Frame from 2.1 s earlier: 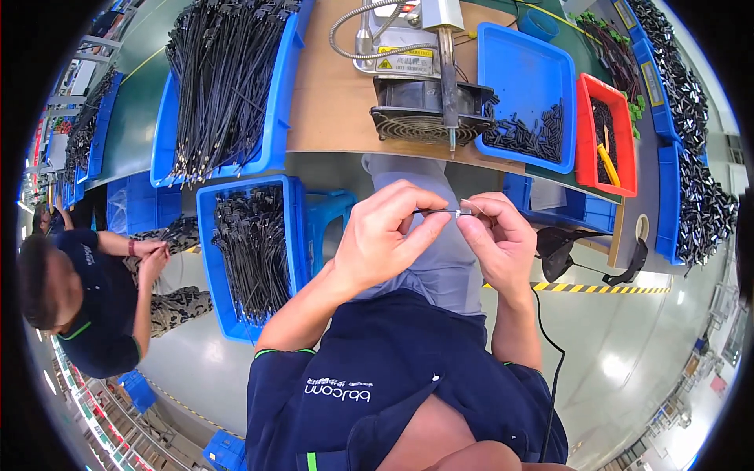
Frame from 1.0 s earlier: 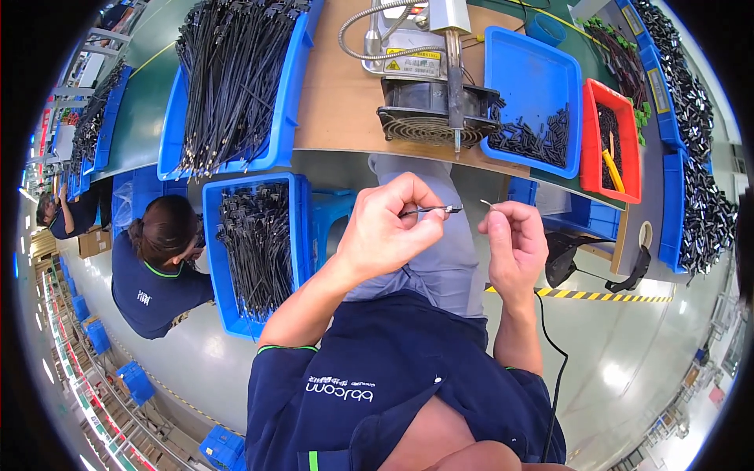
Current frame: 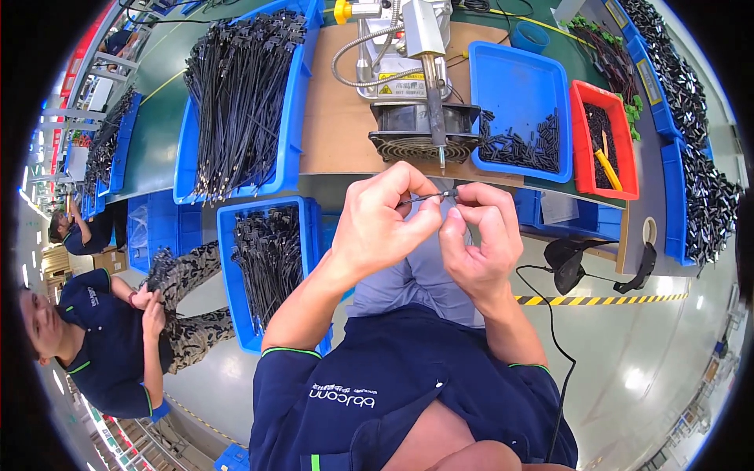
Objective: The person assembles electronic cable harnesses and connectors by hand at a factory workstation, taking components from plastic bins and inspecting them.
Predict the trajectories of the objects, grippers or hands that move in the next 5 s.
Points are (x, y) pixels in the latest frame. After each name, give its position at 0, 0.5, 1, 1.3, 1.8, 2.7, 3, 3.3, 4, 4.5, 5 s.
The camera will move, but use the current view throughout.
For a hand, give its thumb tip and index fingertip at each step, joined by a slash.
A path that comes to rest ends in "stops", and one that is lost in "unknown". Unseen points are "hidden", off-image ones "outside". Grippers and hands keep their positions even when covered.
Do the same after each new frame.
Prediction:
black cable with connector: (424, 197) (422, 185) (423, 178) (422, 179) (423, 176) (421, 192) (413, 231) (388, 291) hidden hidden hidden
thin silver solder wire: (451, 205) (449, 192) (449, 186) (449, 186) (448, 187) (445, 206) hidden hidden hidden (415, 285) (388, 252)
right hand: (451, 212)/(461, 215) (449, 201)/(459, 203) (451, 197)/(461, 198) (449, 195)/(459, 196) (449, 200)/(459, 200) (448, 216)/(458, 214) (446, 247)/(451, 228) (413, 290)/(410, 281) (403, 318)/(399, 325) (470, 289)/(470, 293) (408, 264)/(408, 265)

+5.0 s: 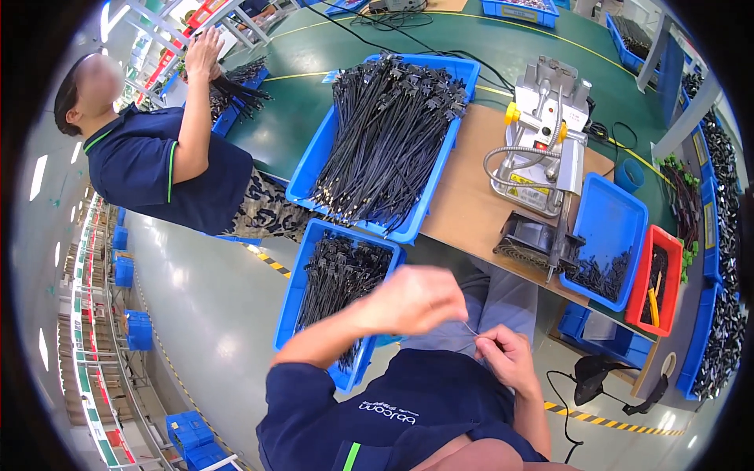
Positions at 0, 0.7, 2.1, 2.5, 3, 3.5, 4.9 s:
black cable with connector: hidden hidden (472, 349) (504, 343) (512, 346) (512, 344) (516, 332)
thin silver solder wire: (471, 330) (504, 331) (615, 256) (578, 316) (563, 328) hidden (547, 323)
small black sleeve: hidden hidden hidden hidden (530, 350) (525, 348) (524, 335)
left hand: (456, 309)/(449, 304) (391, 93)/(385, 91) (463, 359)/(469, 352) (498, 350)/(497, 345) (513, 352)/(511, 347) (516, 352)/(517, 344) (518, 338)/(523, 325)
right hand: (478, 344)/(477, 344) (509, 346)/(505, 346) (612, 269)/(614, 273) (557, 335)/(563, 319) (538, 351)/(541, 338) (530, 353)/(532, 342) (526, 348)/(533, 335)

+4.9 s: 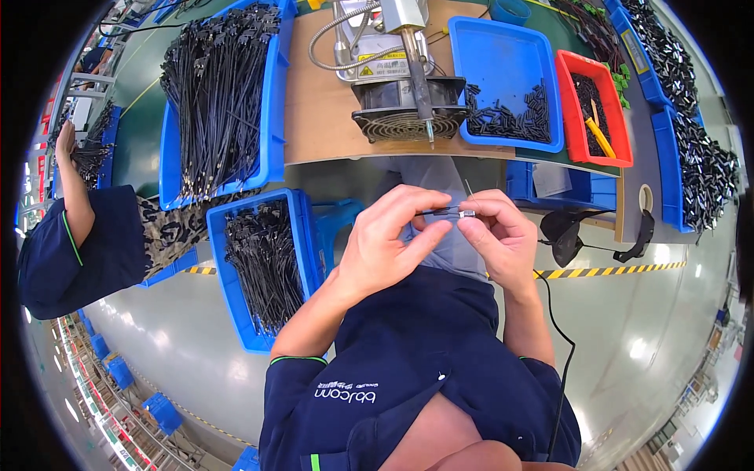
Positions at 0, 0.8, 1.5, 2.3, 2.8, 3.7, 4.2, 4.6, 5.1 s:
black cable with connector: (434, 213) (426, 221) (419, 202) (416, 179) (411, 158) (409, 151) (411, 154) (409, 167) (351, 208)
thin silver solder wire: (468, 187) hidden hidden (445, 187) (440, 165) (438, 159) (438, 165) (447, 180) hidden
left hand: (438, 220)/(436, 202) (438, 227)/(429, 224) (427, 209)/(418, 207) (421, 187)/(413, 184) (419, 165)/(407, 164) unknown
right hand: (457, 227)/(458, 209) (456, 230)/(453, 211) (462, 216)/(467, 210) (449, 200)/(454, 195) (448, 179)/(449, 175) (444, 172)/(449, 169) (443, 180)/(449, 177) (450, 193)/(457, 190) (453, 212)/(455, 211)

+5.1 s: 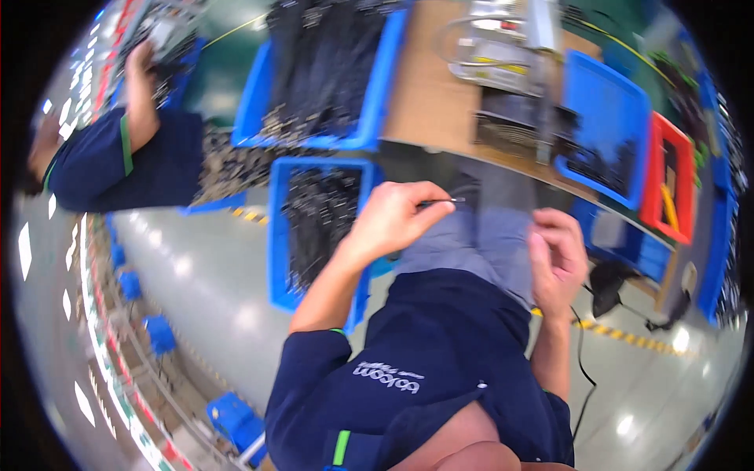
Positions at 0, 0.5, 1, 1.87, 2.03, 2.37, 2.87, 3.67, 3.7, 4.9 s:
black cable with connector: hidden hidden hidden outside (321, 221) (445, 241) (507, 250) (500, 250) (501, 251) (520, 233)
thin silver solder wire: hidden hidden hidden (617, 156) (600, 145) (594, 141) (546, 233) (531, 253) (532, 251) (551, 227)
small black sleeve: hidden hidden hidden hidden hidden hidden (533, 249) (520, 253) (519, 256) (530, 235)
left hand: (440, 210)/(435, 205) (263, 201)/(256, 195) (307, 46)/(301, 42) (200, 12)/(212, 6) (357, 221)/(336, 207) (436, 252)/(434, 245) (505, 256)/(501, 252) (512, 257)/(506, 253) (511, 258)/(505, 254) (518, 241)/(525, 220)
right hand: (530, 237)/(532, 237) (492, 235)/(493, 235) (501, 247)/(504, 248) (616, 169)/(615, 166) (604, 152)/(605, 146) (593, 144)/(593, 142) (541, 249)/(543, 238) (529, 262)/(531, 252) (530, 263)/(533, 253) (530, 251)/(536, 234)

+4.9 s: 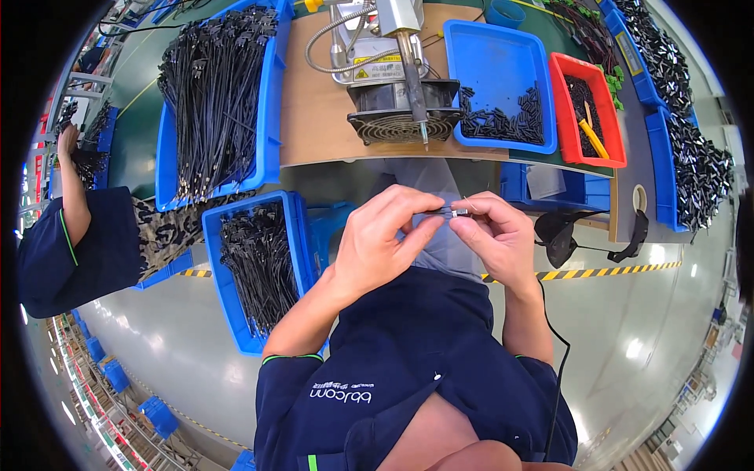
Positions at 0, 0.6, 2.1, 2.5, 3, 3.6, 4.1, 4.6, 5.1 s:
black cable with connector: (432, 213) (422, 219) (408, 198) (407, 182) (406, 159) (405, 155) (406, 155) (403, 171) (417, 194)
thin silver solder wire: (464, 198) hidden hidden (436, 185) (434, 164) (432, 159) (433, 163) (433, 179) (445, 195)
left hand: (432, 222)/(432, 200) (433, 225)/(425, 218) (421, 205)/(411, 199) (415, 188)/(407, 181) (415, 167)/(401, 160) (414, 164)/(401, 156) (414, 164)/(401, 157) (409, 179)/(399, 174) (419, 207)/(417, 202)
right hand: (450, 228)/(451, 209) (452, 227)/(453, 207) (443, 215)/(450, 210) (439, 198)/(447, 193) (440, 176)/(448, 171) (438, 171)/(447, 166) (439, 175)/(446, 169) (441, 187)/(447, 181) (449, 203)/(446, 192)

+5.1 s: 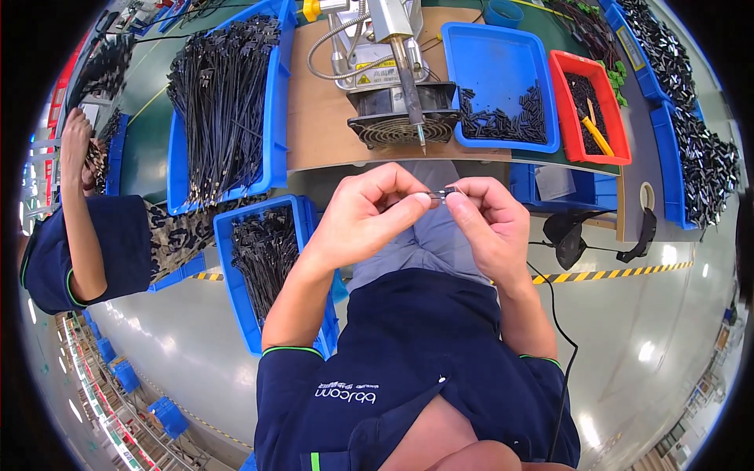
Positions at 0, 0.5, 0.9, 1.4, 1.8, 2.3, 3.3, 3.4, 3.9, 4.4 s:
black cable with connector: (418, 195) (332, 225) (256, 267) hidden hidden hidden hidden hidden hidden hidden
bunch of black cables: hidden hidden hidden hidden hidden (208, 88) (177, 73) (167, 71) (140, 85) (116, 104)
left hand: (420, 208)/(418, 203) (333, 232)/(328, 232) (253, 261)/(252, 265) (243, 252)/(242, 250) (209, 152)/(203, 146) (221, 77)/(209, 56) (170, 49)/(174, 56) (162, 45)/(168, 51) (130, 50)/(144, 50) (102, 67)/(126, 62)
right hand: (450, 204)/(447, 192) (503, 125)/(507, 117) (500, 113)/(507, 112) (505, 109)/(510, 105) (514, 113)/(519, 106) (520, 141)/(522, 134) (530, 140)/(532, 132) (530, 139)/(533, 131) (531, 143)/(534, 136) (543, 160)/(544, 153)

